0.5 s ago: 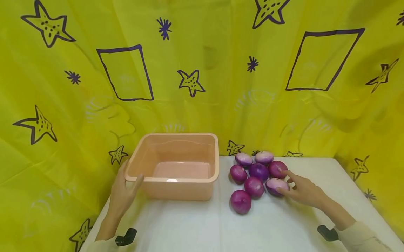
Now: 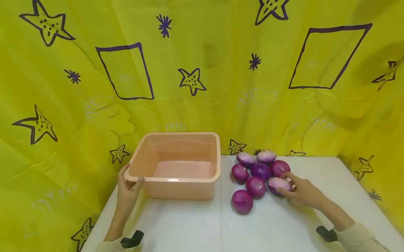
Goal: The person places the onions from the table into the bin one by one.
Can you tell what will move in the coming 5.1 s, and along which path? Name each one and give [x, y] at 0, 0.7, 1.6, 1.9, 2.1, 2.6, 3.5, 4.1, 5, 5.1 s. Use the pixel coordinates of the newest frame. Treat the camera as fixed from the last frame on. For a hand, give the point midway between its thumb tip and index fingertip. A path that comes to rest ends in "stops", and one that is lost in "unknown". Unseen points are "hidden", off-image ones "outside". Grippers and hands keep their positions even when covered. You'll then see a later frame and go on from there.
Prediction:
purple onion with pale end: [278, 185] [280, 182] [279, 139] [275, 136] [264, 132] [220, 131] [181, 138] [164, 175] stops
right hand: [282, 186] [283, 183] [285, 140] [280, 137] [268, 133] [224, 133] [183, 140] [184, 137] [234, 139] [243, 141]

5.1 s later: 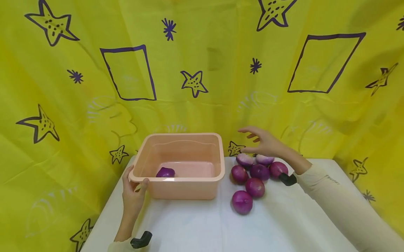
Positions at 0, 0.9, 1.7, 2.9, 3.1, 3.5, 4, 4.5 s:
red onion: [278, 170] [278, 170] [278, 171] [285, 159] [286, 147] [284, 129] [269, 127] [229, 127]
right hand: [244, 142] [278, 161] [279, 172] [285, 160] [287, 148] [286, 129] [270, 128] [230, 127]

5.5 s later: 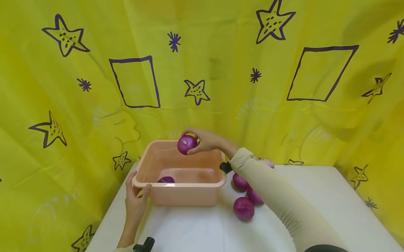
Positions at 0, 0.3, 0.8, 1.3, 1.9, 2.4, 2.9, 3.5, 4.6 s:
red onion: [187, 145] [185, 149] [192, 172] stops
purple onion with pale end: [268, 164] [268, 164] [268, 164] [268, 164] [268, 164] [268, 164] [268, 164] [266, 165] [268, 152]
right hand: [187, 146] [186, 148] [187, 145] [202, 142] [244, 144] [259, 154] [267, 164] [267, 165] [271, 154]

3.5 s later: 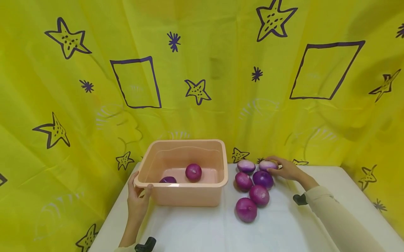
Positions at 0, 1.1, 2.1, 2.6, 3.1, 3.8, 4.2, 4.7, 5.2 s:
purple onion with pale end: [268, 166] [270, 153] [273, 133] [236, 135] [203, 140] [187, 146] [209, 176] stops
right hand: [270, 166] [274, 154] [277, 136] [239, 136] [205, 142] [188, 148] [185, 148] [190, 145] [222, 148]

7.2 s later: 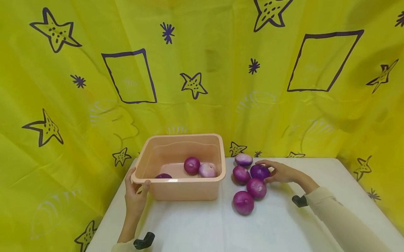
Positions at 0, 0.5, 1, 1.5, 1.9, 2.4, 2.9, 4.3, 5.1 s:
dark purple onion: [260, 172] [261, 172] [267, 163] [270, 142] [268, 135] [257, 134] [224, 133] [178, 151] [181, 176]
right hand: [263, 173] [263, 174] [268, 164] [273, 144] [272, 138] [260, 136] [227, 135] [178, 148] [192, 144]

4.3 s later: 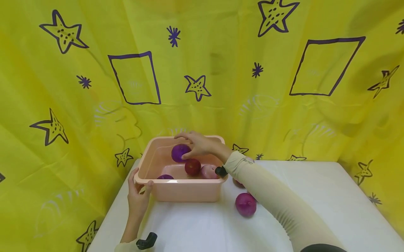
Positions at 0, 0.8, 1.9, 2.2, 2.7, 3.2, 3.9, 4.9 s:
dark purple onion: [181, 153] [183, 177] stops
red onion: [259, 190] [259, 190] [259, 190] [259, 190] [259, 190] [259, 190] [259, 190] [268, 151]
right hand: [181, 149] [196, 145] [250, 153] [253, 160] [259, 181] [261, 192] [262, 191] [273, 152]

